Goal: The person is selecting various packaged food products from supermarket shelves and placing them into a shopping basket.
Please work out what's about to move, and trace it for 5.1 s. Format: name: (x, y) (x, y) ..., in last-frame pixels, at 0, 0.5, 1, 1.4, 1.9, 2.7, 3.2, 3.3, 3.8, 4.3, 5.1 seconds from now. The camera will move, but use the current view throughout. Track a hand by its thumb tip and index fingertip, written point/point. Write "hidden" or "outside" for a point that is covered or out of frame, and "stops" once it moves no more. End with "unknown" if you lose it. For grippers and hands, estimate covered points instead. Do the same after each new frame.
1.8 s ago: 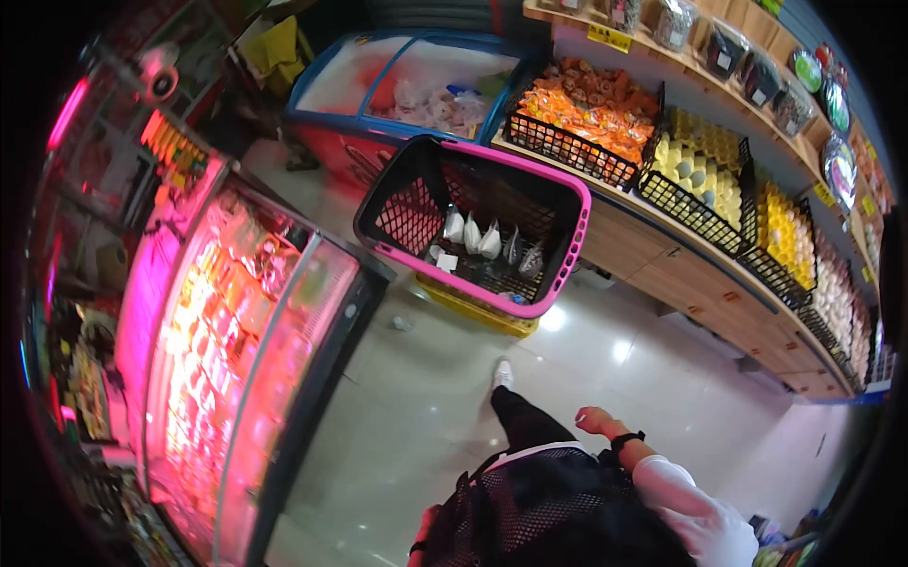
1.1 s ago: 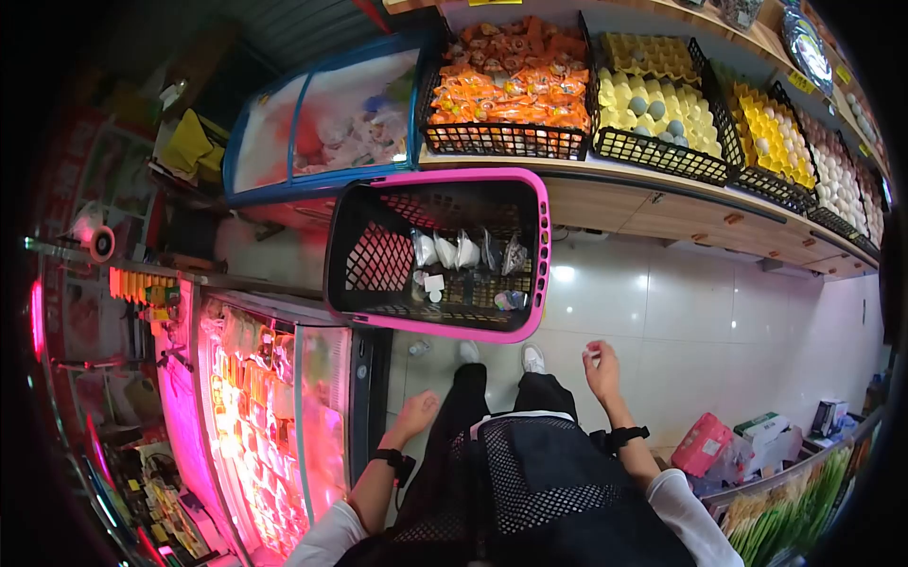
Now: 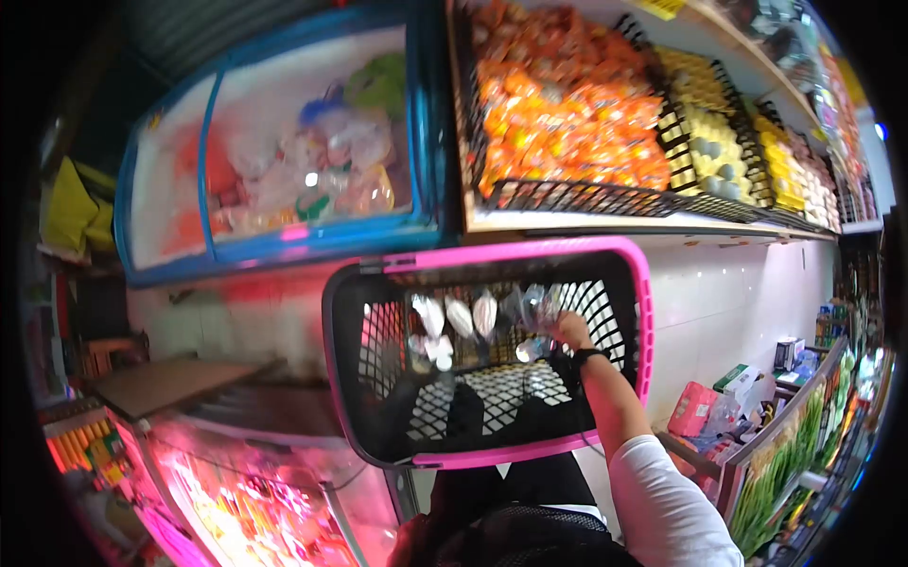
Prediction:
clear pouch of speckled beans: (548, 308) (576, 369) (667, 478) (726, 479) (726, 453) (747, 317) (760, 300) (783, 292) (805, 310) (823, 258) (808, 65)
left hand: (431, 527)/(432, 521) (493, 434)/(493, 395) (654, 495)/(675, 459) (709, 494)/(717, 465) (730, 478)/(736, 455) (756, 346)/(749, 324) (769, 322)/(759, 296) (794, 317)/(783, 289) (818, 327)/(816, 303) (830, 273)/(826, 242) (788, 221)/(779, 206)
right hand: (548, 326)/(556, 325) (614, 400)/(615, 391) (713, 496)/(720, 489) (747, 500)/(768, 492) (719, 468)/(744, 449) (765, 338)/(771, 304) (783, 319)/(787, 285) (802, 313)/(807, 280) (814, 324)/(821, 299) (840, 268)/(845, 251) (818, 70)/(820, 57)

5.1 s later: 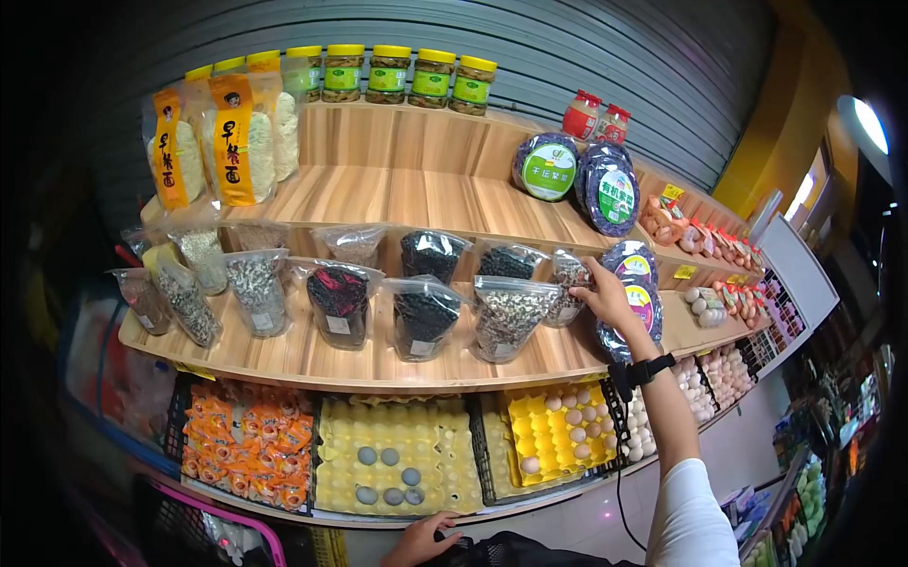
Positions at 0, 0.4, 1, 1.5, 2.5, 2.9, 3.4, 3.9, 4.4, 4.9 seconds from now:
left hand: (460, 536)/(456, 517) (458, 533)/(449, 517) outside/(453, 565) outside outside unknown
right hand: (575, 290)/(583, 263) (585, 292)/(606, 246) (621, 538)/(626, 527) outside outside outside outside outside outside (278, 550)/(289, 553)

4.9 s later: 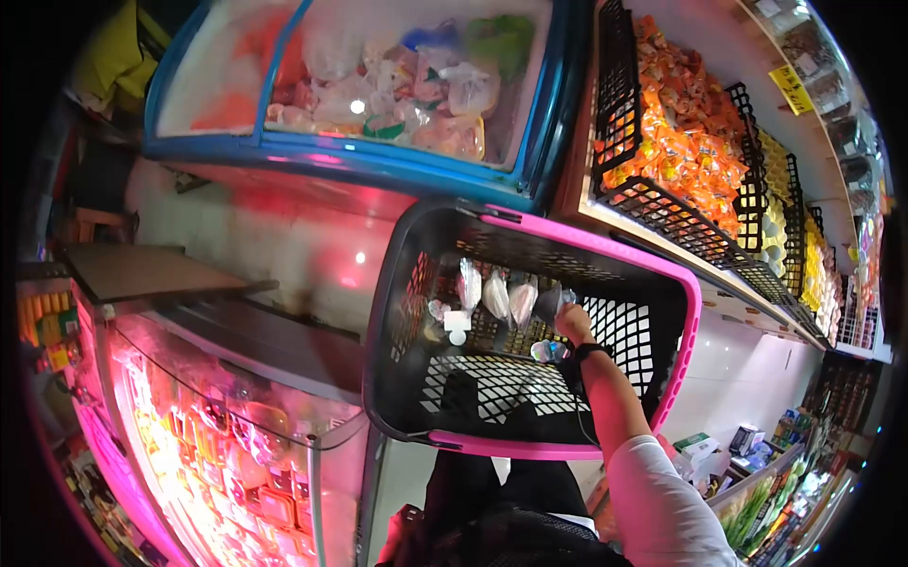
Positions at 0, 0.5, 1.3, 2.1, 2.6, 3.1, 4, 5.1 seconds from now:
clear pouch of dark dried goods: (550, 303) (549, 375) (669, 519) (674, 517) (743, 446) (750, 400) (795, 406) (873, 277)
left hand: (419, 510)/(414, 509) (456, 463)/(458, 453) (652, 533)/(667, 501) (674, 538)/(682, 521) (744, 471)/(746, 446) (755, 420)/(750, 399) (793, 418)/(797, 402) (828, 321)/(830, 303)
right hand: (554, 305)/(563, 309) (586, 389)/(588, 384) (691, 551)/(704, 545) (670, 531)/(691, 521) (746, 459)/(757, 445) (765, 413)/(772, 389) (798, 423)/(810, 410) (876, 288)/(884, 277)

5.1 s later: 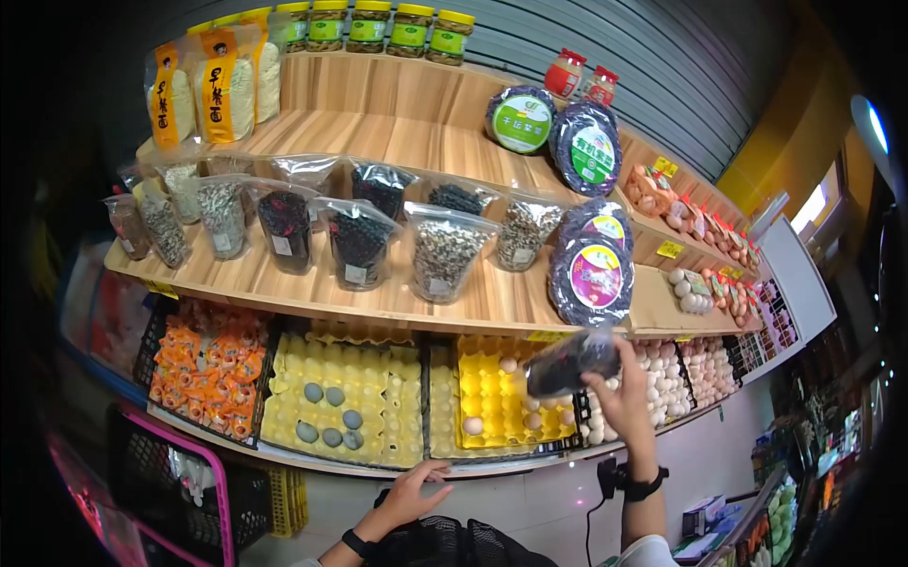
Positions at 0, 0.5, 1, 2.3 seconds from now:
clear pouch of dark dried goods: (570, 366) (530, 270) stops
left hand: (453, 490)/(448, 464) (410, 470)/(409, 455) (406, 497)/(404, 485) outside
right hand: (583, 379)/(605, 340) (542, 270)/(557, 240) (566, 373)/(603, 336) outside

